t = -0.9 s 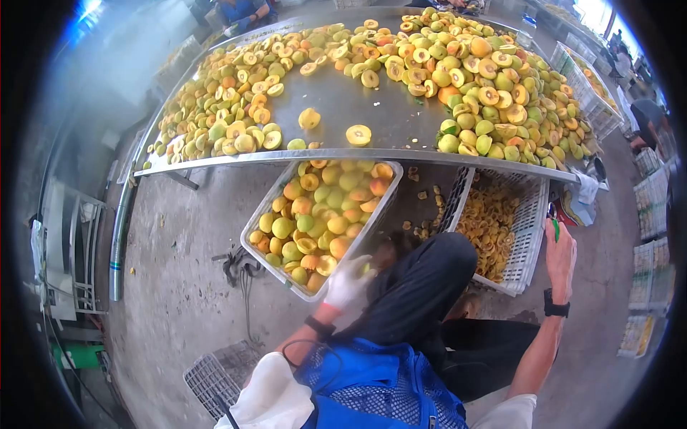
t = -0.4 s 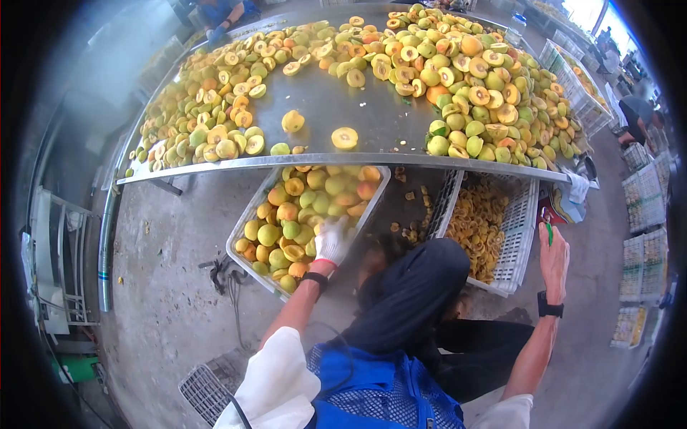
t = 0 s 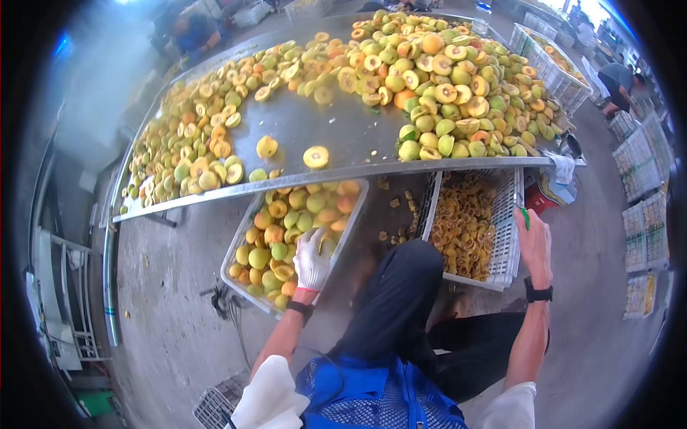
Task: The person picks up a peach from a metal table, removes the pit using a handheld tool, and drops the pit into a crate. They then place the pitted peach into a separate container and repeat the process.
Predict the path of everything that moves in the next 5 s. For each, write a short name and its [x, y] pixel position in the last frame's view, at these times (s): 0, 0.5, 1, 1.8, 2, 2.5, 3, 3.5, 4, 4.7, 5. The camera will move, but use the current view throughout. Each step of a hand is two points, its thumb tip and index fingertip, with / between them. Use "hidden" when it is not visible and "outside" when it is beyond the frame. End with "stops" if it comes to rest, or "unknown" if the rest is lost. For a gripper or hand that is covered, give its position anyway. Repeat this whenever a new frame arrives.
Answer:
green-handled pitting tool: [524, 217] [491, 194] [502, 181] [499, 186] [495, 184] [500, 192] [483, 178] [484, 184] [487, 199] [503, 215] [509, 221]
yellow peach half: hidden hidden hidden [420, 94] [457, 133] [451, 147] [478, 156] [500, 163] [503, 172] [490, 178] [463, 175]
left hand: [327, 243]/[325, 230] [365, 116]/[362, 112] [374, 87]/[365, 83] [423, 99]/[417, 87] [462, 137]/[461, 124] [452, 157]/[453, 138] [474, 141]/[479, 139] [486, 140]/[496, 146] [490, 148]/[504, 164] [482, 155]/[495, 165] [444, 163]/[463, 146]
right hand: [518, 211]/[524, 222] [488, 196]/[497, 204] [498, 182]/[510, 193] [495, 186]/[507, 197] [490, 185]/[502, 194] [494, 192]/[507, 203] [479, 185]/[488, 193] [480, 194]/[479, 191] [482, 203]/[481, 210] [488, 214]/[485, 206] [505, 223]/[506, 229]

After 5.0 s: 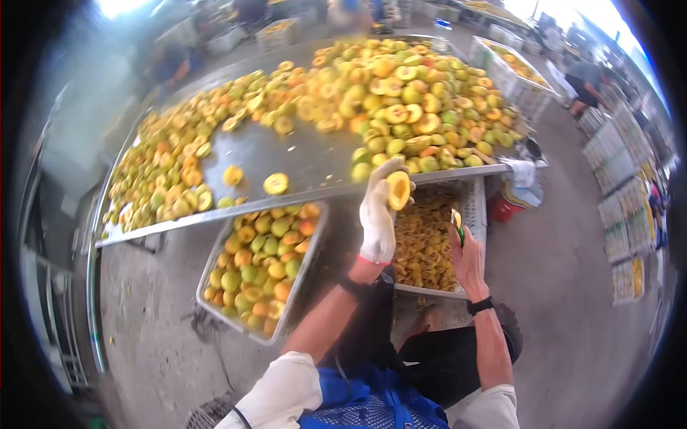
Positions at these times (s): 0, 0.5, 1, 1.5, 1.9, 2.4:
green-handled pitting tool: [459, 230] [454, 250] [448, 267] [444, 281] [439, 273] [433, 230]
left hand: [378, 181]/[397, 163] [303, 308]/[305, 302] [301, 295]/[299, 289] [316, 206]/[305, 204] [313, 210]/[302, 196] [313, 230]/[299, 211]
right hand: [455, 231]/[458, 237] [441, 284]/[448, 280] [441, 283]/[450, 284] [441, 281]/[448, 281] [438, 276]/[445, 275] [430, 232]/[437, 229]

